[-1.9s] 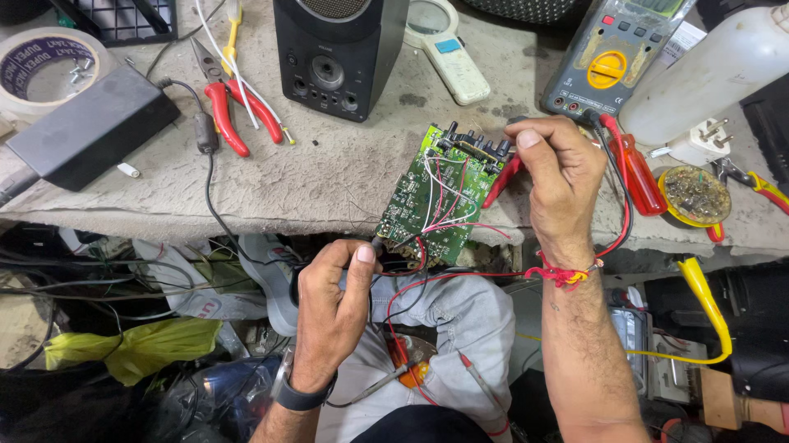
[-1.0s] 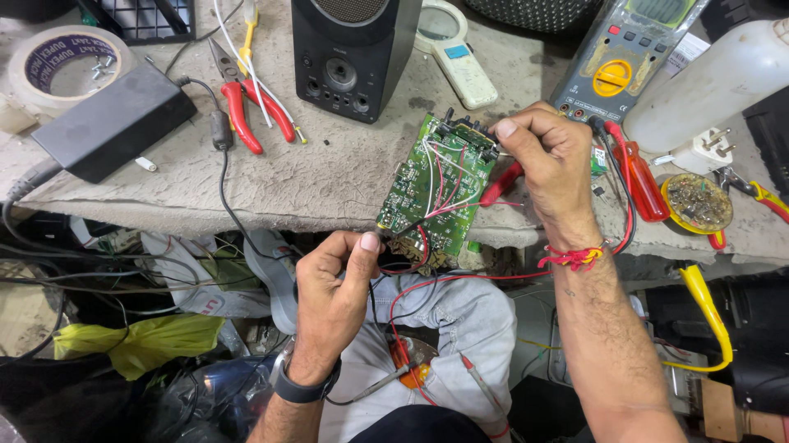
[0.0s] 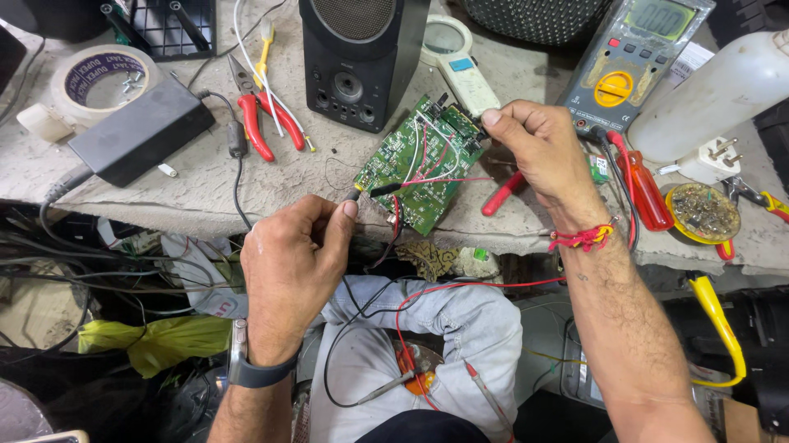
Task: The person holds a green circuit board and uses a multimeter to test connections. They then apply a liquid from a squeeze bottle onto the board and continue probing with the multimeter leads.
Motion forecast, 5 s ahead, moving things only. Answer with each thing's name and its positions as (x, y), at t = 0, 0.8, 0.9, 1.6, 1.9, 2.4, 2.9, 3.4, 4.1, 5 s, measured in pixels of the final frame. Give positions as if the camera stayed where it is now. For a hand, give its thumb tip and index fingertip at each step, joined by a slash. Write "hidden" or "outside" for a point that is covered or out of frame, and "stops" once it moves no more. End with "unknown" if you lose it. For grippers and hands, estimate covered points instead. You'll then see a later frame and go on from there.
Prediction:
green circuit board: (422, 167) (422, 153) (420, 148) (420, 163) (420, 162) (419, 162) (422, 151) (438, 150) (433, 146) (440, 149)
black power cable with barrel plug: (353, 197) (343, 167) (344, 158) (349, 150) (347, 152) stops
left hand: (349, 206)/(334, 223) (337, 177)/(329, 182) (337, 164)/(333, 174) (339, 155)/(331, 156) (341, 160)/(333, 158) (346, 162)/(321, 143) (465, 214)/(480, 182) (450, 193)/(457, 172) (466, 162)/(464, 147) (455, 153)/(447, 152)
right hand: (487, 115)/(482, 134) (500, 132)/(500, 152) (499, 137)/(508, 151) (491, 170)/(501, 174) (514, 151)/(509, 123) (470, 215)/(488, 189) (494, 212)/(491, 214) (499, 203)/(499, 197) (485, 152)/(490, 139) (490, 158)/(500, 130)

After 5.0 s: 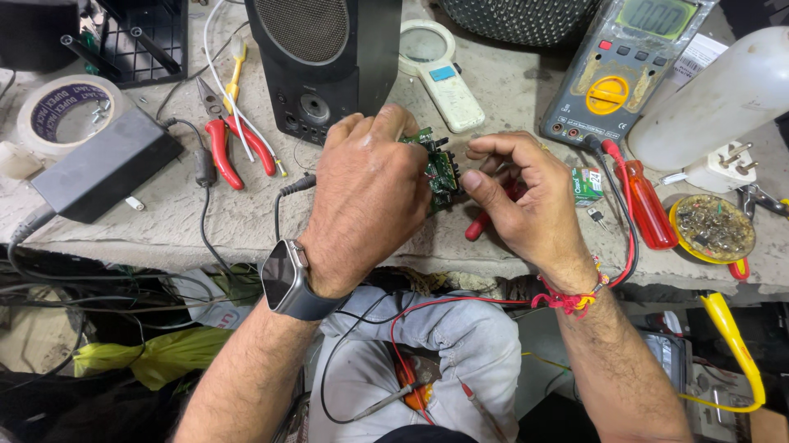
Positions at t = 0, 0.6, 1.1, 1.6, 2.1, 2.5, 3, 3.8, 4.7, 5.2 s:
left hand: (424, 177)/(414, 176) (419, 181)/(415, 176) (421, 184)/(415, 179) (418, 185)/(416, 180) (415, 184)/(418, 178) (417, 186)/(419, 181) (423, 199)/(426, 189) (435, 196)/(433, 191) (432, 199)/(430, 198) (441, 195)/(434, 194)
right hand: (466, 177)/(475, 146) (467, 178)/(482, 144) (469, 180)/(482, 146) (471, 168)/(480, 143) (476, 164)/(478, 145) (466, 154)/(452, 148) (444, 164)/(441, 172) (447, 161)/(446, 177) stops

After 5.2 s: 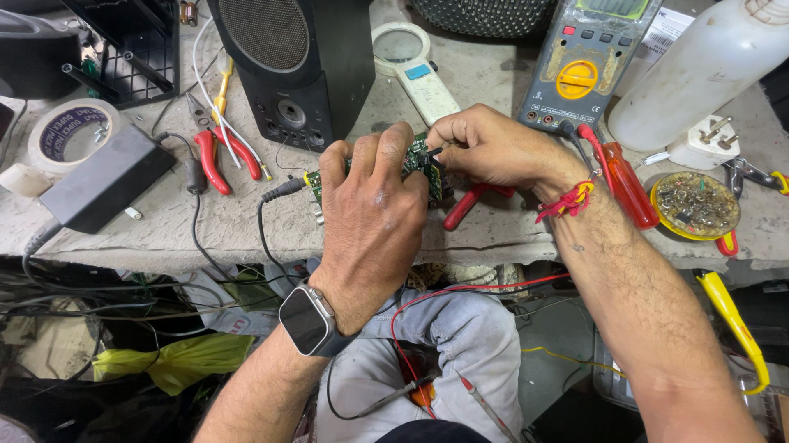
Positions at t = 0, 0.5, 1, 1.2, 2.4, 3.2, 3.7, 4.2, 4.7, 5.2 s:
green circuit board: (385, 175) (383, 175) (384, 173) (384, 173) (388, 176) (377, 188) (341, 208) (338, 315) (420, 317) (422, 306)
black power cable with barrel plug: (285, 188) (285, 188) (285, 188) (285, 188) (289, 191) (275, 215) (209, 251) (254, 286) (302, 323) (310, 315)
left hand: (416, 190)/(410, 189) (412, 196)/(407, 194) (413, 194)/(408, 193) (413, 191)/(408, 190) (422, 198)/(415, 191) (412, 230)/(404, 211) (340, 313)/(316, 309) (330, 367)/(376, 366) (428, 366)/(434, 383) (443, 363)/(446, 374)
right hand: (431, 160)/(430, 170) (428, 161)/(429, 169) (427, 159)/(435, 177) (428, 163)/(426, 168) (431, 163)/(443, 175) (436, 160)/(440, 171) (406, 167)/(413, 164) (405, 309)/(409, 313) (484, 371)/(504, 363) (494, 357)/(504, 358)

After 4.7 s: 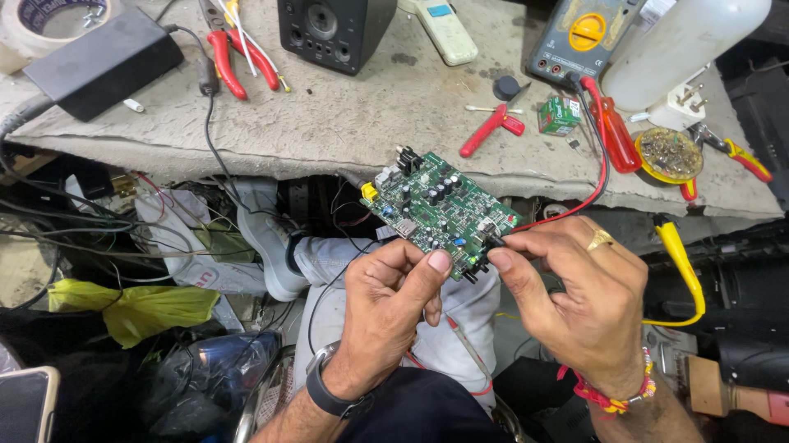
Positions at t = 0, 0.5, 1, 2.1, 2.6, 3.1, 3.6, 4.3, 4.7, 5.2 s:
green circuit board: (440, 212) (440, 205) (434, 201) (434, 197) (431, 198) (430, 197) (435, 195) (431, 193) (432, 197) (424, 196)
black power cable with barrel plug: (349, 180) (353, 178) (340, 182) (336, 180) (333, 182) (333, 180) (340, 175) (338, 175) (341, 178) (328, 182)
left hand: (440, 260)/(442, 279) (451, 262)/(451, 276) (451, 263)/(455, 265) (452, 262)/(447, 266) (447, 263)/(439, 271) (446, 263)/(443, 265) (446, 264)/(444, 267) (442, 263)/(436, 274) (444, 264)/(441, 270) (438, 262)/(431, 272)
right hand: (498, 255)/(519, 244) (505, 247)/(519, 241) (497, 232)/(517, 226) (504, 235)/(497, 244) (496, 237)/(500, 242) (492, 236)/(498, 240) (504, 233)/(496, 249) (505, 241)/(502, 234) (500, 243)/(493, 249) (480, 269)/(491, 258)

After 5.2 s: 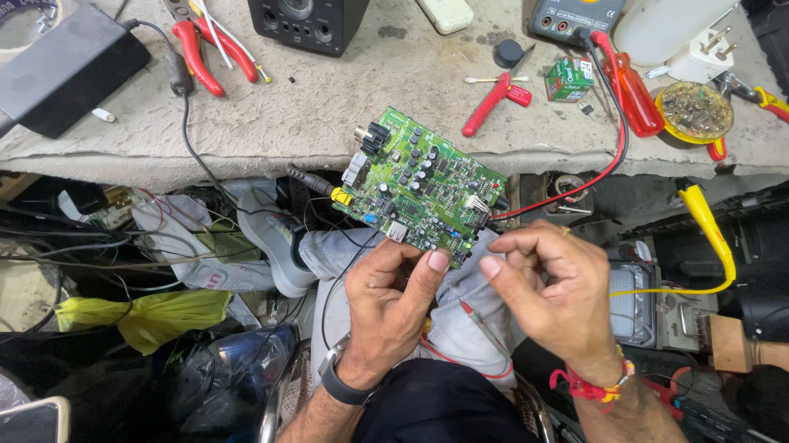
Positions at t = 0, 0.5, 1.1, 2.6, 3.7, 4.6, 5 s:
green circuit board: (420, 186) (418, 185) (413, 186) (407, 191) (416, 197) stops
black power cable with barrel plug: (313, 182) (309, 190) (303, 189) (295, 199) (303, 198) (294, 203) (297, 202)
left hand: (441, 256)/(435, 265) (441, 257)/(440, 257) (437, 253)/(434, 262) (434, 262)/(430, 265) (436, 268)/(433, 273) stops
right hand: (487, 259)/(498, 247) (473, 253)/(483, 248) (467, 249)/(478, 248) (470, 261)/(474, 255) (508, 199)/(501, 227) (495, 213)/(494, 205) (493, 214)/(496, 204)

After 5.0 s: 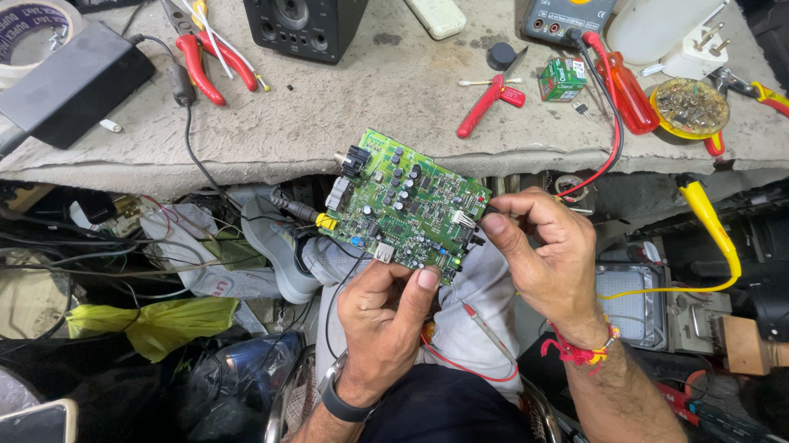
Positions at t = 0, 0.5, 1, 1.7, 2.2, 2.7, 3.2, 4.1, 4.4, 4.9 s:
right hand: (487, 217)/(491, 208) (494, 215)/(490, 216) (488, 218)/(493, 210) (486, 222)/(496, 207) (492, 219)/(493, 213) (499, 218)/(497, 217) (495, 219)/(496, 214) (494, 224)/(495, 211) (514, 224)/(500, 209) (461, 272)/(478, 261)

